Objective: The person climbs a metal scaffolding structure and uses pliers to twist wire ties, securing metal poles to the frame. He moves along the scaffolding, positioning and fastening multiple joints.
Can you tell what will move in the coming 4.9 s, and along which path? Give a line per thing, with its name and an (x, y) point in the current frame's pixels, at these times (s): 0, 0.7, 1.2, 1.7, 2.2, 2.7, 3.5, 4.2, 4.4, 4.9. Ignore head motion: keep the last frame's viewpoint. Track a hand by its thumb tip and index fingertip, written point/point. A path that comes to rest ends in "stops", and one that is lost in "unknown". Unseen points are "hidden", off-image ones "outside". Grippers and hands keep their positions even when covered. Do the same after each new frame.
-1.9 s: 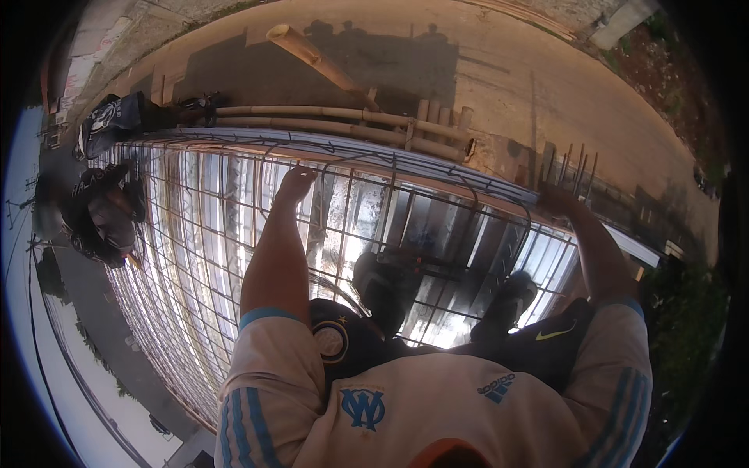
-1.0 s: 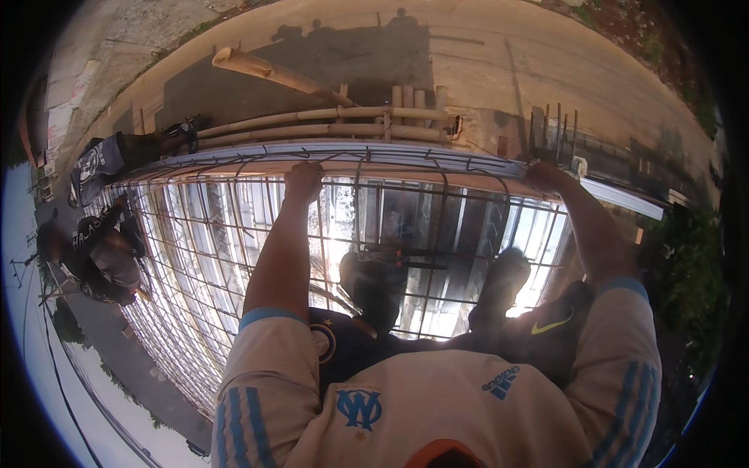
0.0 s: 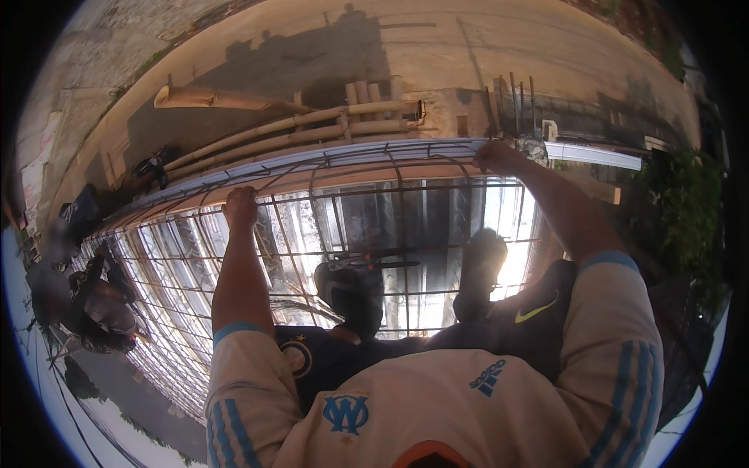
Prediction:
left hand: (253, 194)/(252, 191) (297, 183)/(297, 181) (295, 184)/(292, 181) (296, 179)/(293, 178) (301, 175)/(297, 173) (310, 175)/(307, 174) (313, 179)/(307, 172) (311, 180)/(306, 173) (307, 177)/(299, 172) (313, 180)/(299, 168)
right hand: (479, 163)/(480, 167) (499, 143)/(494, 142) (482, 155)/(483, 156) (486, 158)/(488, 158) (491, 154)/(493, 154) (497, 162)/(495, 162) (496, 162)/(495, 163) (494, 164)/(493, 165) (495, 164)/(495, 166) (483, 163)/(485, 162)

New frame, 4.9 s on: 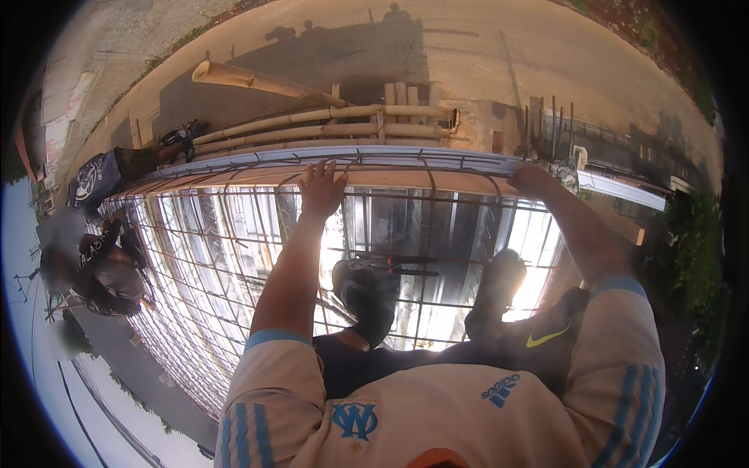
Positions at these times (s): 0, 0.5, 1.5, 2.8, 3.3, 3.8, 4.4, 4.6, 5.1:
left hand: (344, 176)/(331, 162) (290, 211)/(279, 212) (300, 217)/(280, 204) (306, 220)/(284, 206) (301, 222)/(282, 206) (301, 225)/(282, 211) (304, 226)/(287, 217) (305, 227)/(285, 212) (311, 220)/(289, 205)
right hand: (513, 182)/(516, 182) (493, 182)/(500, 177) (486, 182)/(501, 182) (490, 185)/(499, 181) (494, 180)/(498, 182) (493, 181)/(496, 183) (492, 186)/(495, 187) (496, 186)/(500, 186) (493, 173)/(508, 171)

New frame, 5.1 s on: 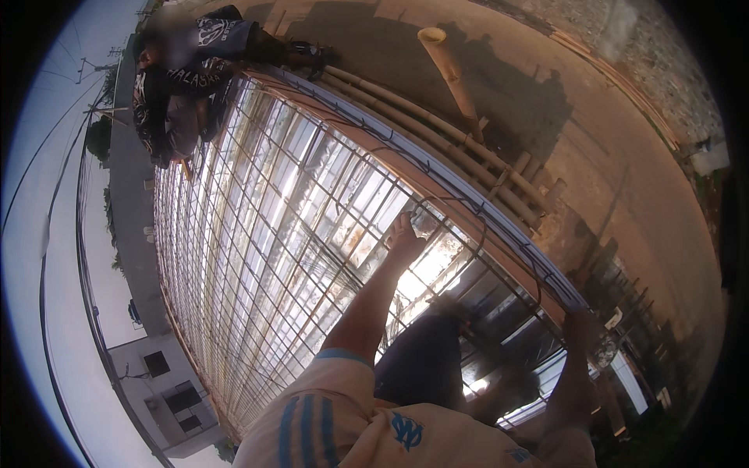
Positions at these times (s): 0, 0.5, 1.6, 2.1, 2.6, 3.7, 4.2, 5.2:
left hand: (420, 239)/(411, 211) (427, 242)/(415, 217) (436, 238)/(426, 210) (430, 247)/(416, 227) (439, 236)/(427, 211) (414, 227)/(401, 201) (556, 323)/(563, 315) (561, 318)/(561, 316)

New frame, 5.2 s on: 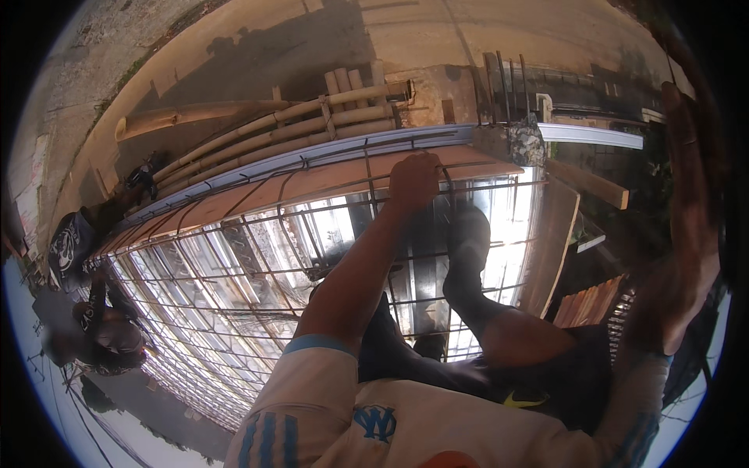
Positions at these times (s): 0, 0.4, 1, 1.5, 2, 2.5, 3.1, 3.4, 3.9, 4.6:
thin metal tie wire: hidden (550, 88) (497, 176) (475, 175) (460, 153) (455, 147) (446, 137) (446, 135) hidden hidden
left hand: (436, 171)/(435, 168) (441, 171)/(441, 168) (439, 169)/(439, 166) (438, 170)/(438, 165) (440, 167)/(437, 163) (431, 171)/(435, 155) (416, 152)/(416, 141) (428, 146)/(428, 142) (443, 147)/(437, 146) (444, 147)/(441, 148)
right hand: (630, 111)/(610, 86) (622, 172)/(606, 136) (518, 195)/(515, 188) (497, 193)/(490, 190) (484, 158)/(481, 155) (489, 145)/(477, 141) (488, 145)/(477, 138) (476, 144)/(465, 140) (474, 154)/(475, 154) (476, 155)/(479, 154)

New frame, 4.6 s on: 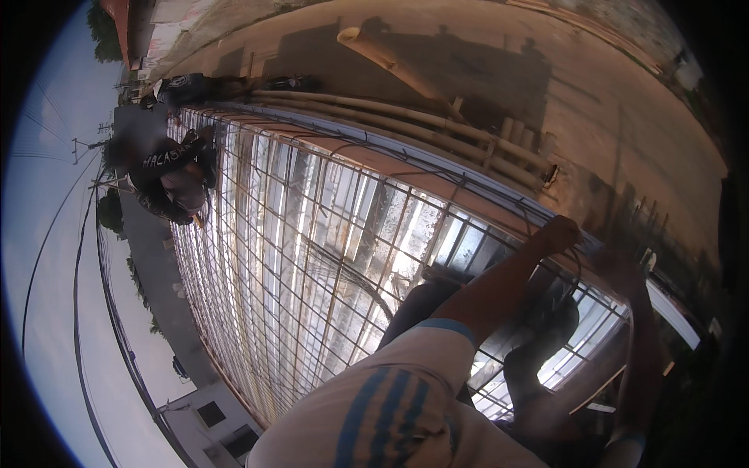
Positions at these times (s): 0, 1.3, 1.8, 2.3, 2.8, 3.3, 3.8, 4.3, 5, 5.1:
left hand: (580, 242)/(577, 241) (576, 250)/(572, 249) (575, 256)/(572, 253) (570, 254)/(569, 248) (554, 237)/(552, 234) (551, 239)/(550, 235) (547, 240)/(545, 237) (550, 235)/(545, 233) (540, 233)/(545, 231) (541, 233)/(546, 231)
right hand: (598, 263)/(599, 264) (615, 250)/(616, 239) (603, 268)/(602, 256) (613, 283)/(615, 268) (616, 269)/(620, 256) (614, 269)/(614, 260) (606, 274)/(607, 262) (604, 268)/(604, 262) (619, 238)/(617, 238) (596, 243)/(594, 242)

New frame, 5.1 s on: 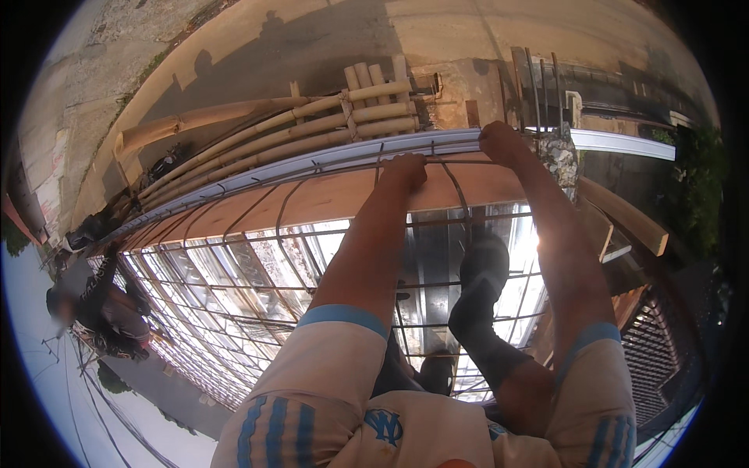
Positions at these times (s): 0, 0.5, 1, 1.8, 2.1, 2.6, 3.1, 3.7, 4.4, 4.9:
left hand: (414, 172)/(422, 164) (416, 171)/(427, 161) (435, 174)/(433, 166) (336, 187)/(314, 171) (298, 216)/(288, 206) (305, 210)/(291, 204) (300, 211)/(298, 209) (304, 212)/(294, 205) (307, 211)/(304, 209) (307, 211)/(302, 209)
right hand: (484, 141)/(482, 140) (470, 162)/(465, 162) (476, 138)/(476, 131) (481, 157)/(481, 154) (483, 150)/(485, 149) (485, 150)/(487, 152) (472, 149)/(474, 151) (464, 156)/(467, 153) (463, 156)/(462, 151) (449, 150)/(462, 160)

